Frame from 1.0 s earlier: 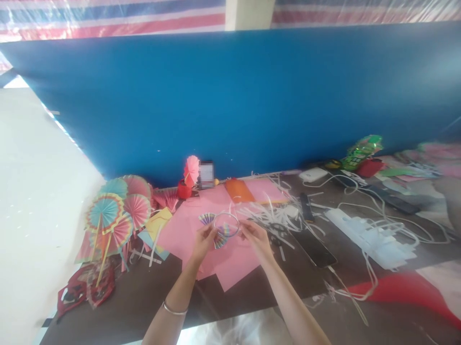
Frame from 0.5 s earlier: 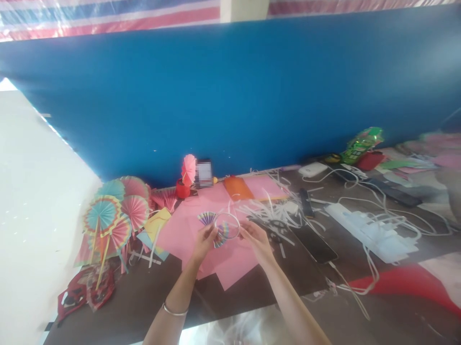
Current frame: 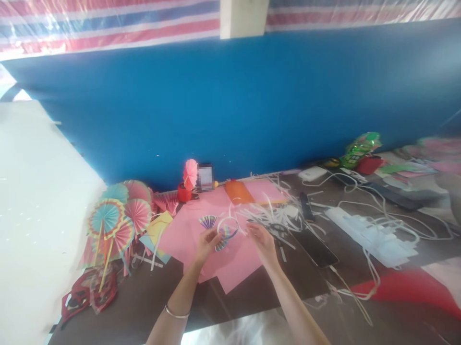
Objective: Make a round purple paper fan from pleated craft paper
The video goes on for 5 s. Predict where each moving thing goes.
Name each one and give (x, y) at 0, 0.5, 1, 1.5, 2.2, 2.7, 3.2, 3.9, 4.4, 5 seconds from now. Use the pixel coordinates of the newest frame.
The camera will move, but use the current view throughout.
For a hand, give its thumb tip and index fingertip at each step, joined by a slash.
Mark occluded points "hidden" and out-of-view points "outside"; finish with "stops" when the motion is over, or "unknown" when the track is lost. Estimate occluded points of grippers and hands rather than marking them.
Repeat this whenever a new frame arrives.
roll of white double-sided tape: (228, 228) (226, 231) (232, 236) (235, 237) (231, 242) (231, 246) (235, 235) (229, 251) (232, 257) (232, 242)
left hand: (220, 233)/(223, 233) (217, 230)/(220, 236) (227, 242)/(223, 225) (232, 249)/(229, 249) (225, 236)/(226, 226) (238, 250)/(239, 252) (236, 252)/(242, 248) (240, 258)/(238, 250) (246, 264)/(238, 266) (240, 254)/(238, 255)
right hand: (247, 229)/(246, 225) (240, 245)/(242, 226) (242, 247)/(239, 233) (249, 247)/(243, 240) (274, 234)/(269, 232) (300, 230)/(295, 230) (256, 241)/(248, 243) (253, 248)/(252, 257) (254, 250)/(251, 256) (251, 245)/(248, 249)

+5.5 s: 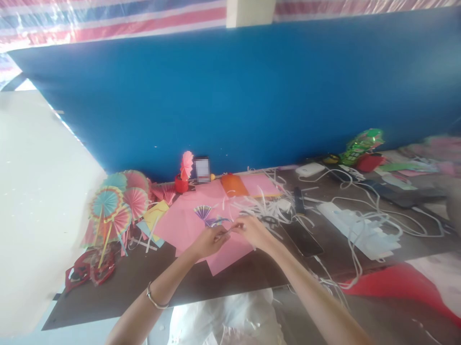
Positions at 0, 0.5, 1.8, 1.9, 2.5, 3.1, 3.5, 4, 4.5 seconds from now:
roll of white double-sided tape: (220, 228) (219, 219) (219, 220) (219, 220) (241, 206) stops
short strip of white tape: hidden hidden hidden hidden hidden (241, 215) (221, 203) (216, 204) (213, 204)
left hand: (228, 235)/(229, 236) (221, 228)/(226, 224) (223, 230)/(227, 231) (224, 232)/(228, 232) (235, 201)/(233, 195) (203, 218)/(202, 215) (206, 214)/(206, 214) (207, 213)/(208, 207) (211, 221)/(211, 207)
right hand: (235, 227)/(231, 230) (245, 225)/(240, 222) (233, 227)/(227, 230) (234, 227)/(226, 231) (279, 232)/(281, 232) (242, 218)/(245, 214) (221, 205)/(222, 200) (215, 208)/(216, 201) (212, 209)/(213, 201)

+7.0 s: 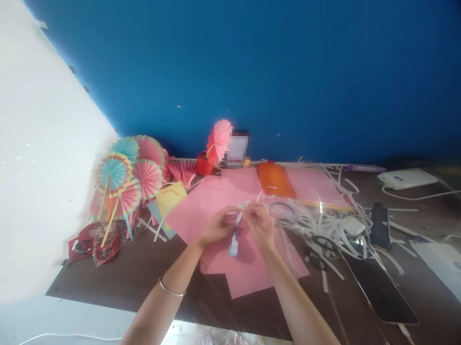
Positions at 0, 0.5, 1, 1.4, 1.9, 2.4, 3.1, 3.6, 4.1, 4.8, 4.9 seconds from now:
purple pleated paper fan: (236, 231) (236, 230) (234, 224) (236, 233) (236, 235) (237, 236) (236, 237) (238, 235) (233, 221) stops
left hand: (242, 226)/(243, 213) (241, 223)/(239, 208) (238, 221)/(235, 205) (244, 232)/(245, 212) (244, 234)/(245, 214) (244, 233)/(245, 225) (243, 234)/(239, 227) (243, 237)/(239, 222) (236, 219)/(236, 215) (237, 219)/(241, 213) (237, 220)/(241, 212)
right hand: (245, 210)/(246, 212) (245, 212)/(246, 213) (245, 213)/(247, 214) (248, 210)/(247, 211) (247, 211)/(247, 212) (247, 210)/(247, 212) (260, 205)/(249, 203) (257, 206)/(257, 206) (239, 220)/(233, 219) (238, 217)/(231, 214) (237, 217)/(231, 213)

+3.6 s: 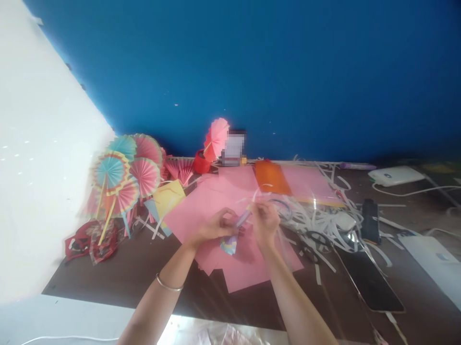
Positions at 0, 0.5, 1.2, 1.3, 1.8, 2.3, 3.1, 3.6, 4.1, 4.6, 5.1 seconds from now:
purple pleated paper fan: (234, 231) (229, 217) stops
left hand: (239, 232)/(236, 218) (232, 215)/(233, 212) (234, 215)/(238, 210) stops
right hand: (252, 203)/(253, 203) (235, 216)/(230, 215) (234, 213)/(228, 211) (234, 213)/(228, 210) (236, 212)/(229, 208) (235, 213)/(228, 209) (234, 212)/(230, 209) (235, 210)/(232, 214) (236, 216)/(227, 210) (234, 217)/(225, 211) (237, 214)/(228, 207)

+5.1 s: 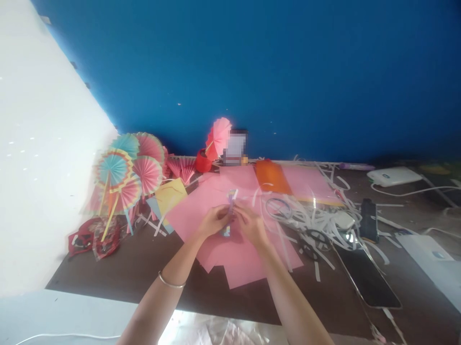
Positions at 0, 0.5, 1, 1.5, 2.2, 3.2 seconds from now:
right hand: (238, 212)/(230, 206) (237, 216)/(228, 216) (236, 213)/(230, 213) (236, 215)/(229, 214) (235, 212)/(229, 212) (235, 212)/(229, 209)

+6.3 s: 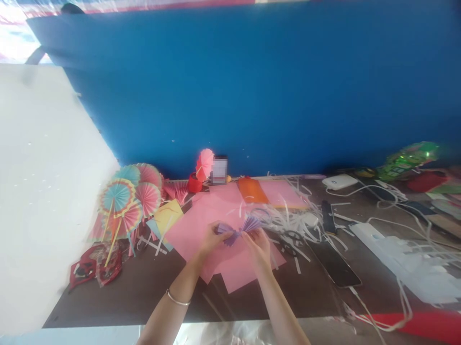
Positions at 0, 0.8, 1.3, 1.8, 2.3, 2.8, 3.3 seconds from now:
purple pleated paper fan: (239, 231) (239, 231) (240, 230) (241, 230) (238, 230) (239, 229) (251, 220)
left hand: (233, 232)/(231, 230) (234, 233)/(234, 233) (237, 233)/(235, 232) (233, 232)/(230, 223) (231, 229)/(228, 222) (233, 235)/(229, 219) (235, 230)/(238, 226)

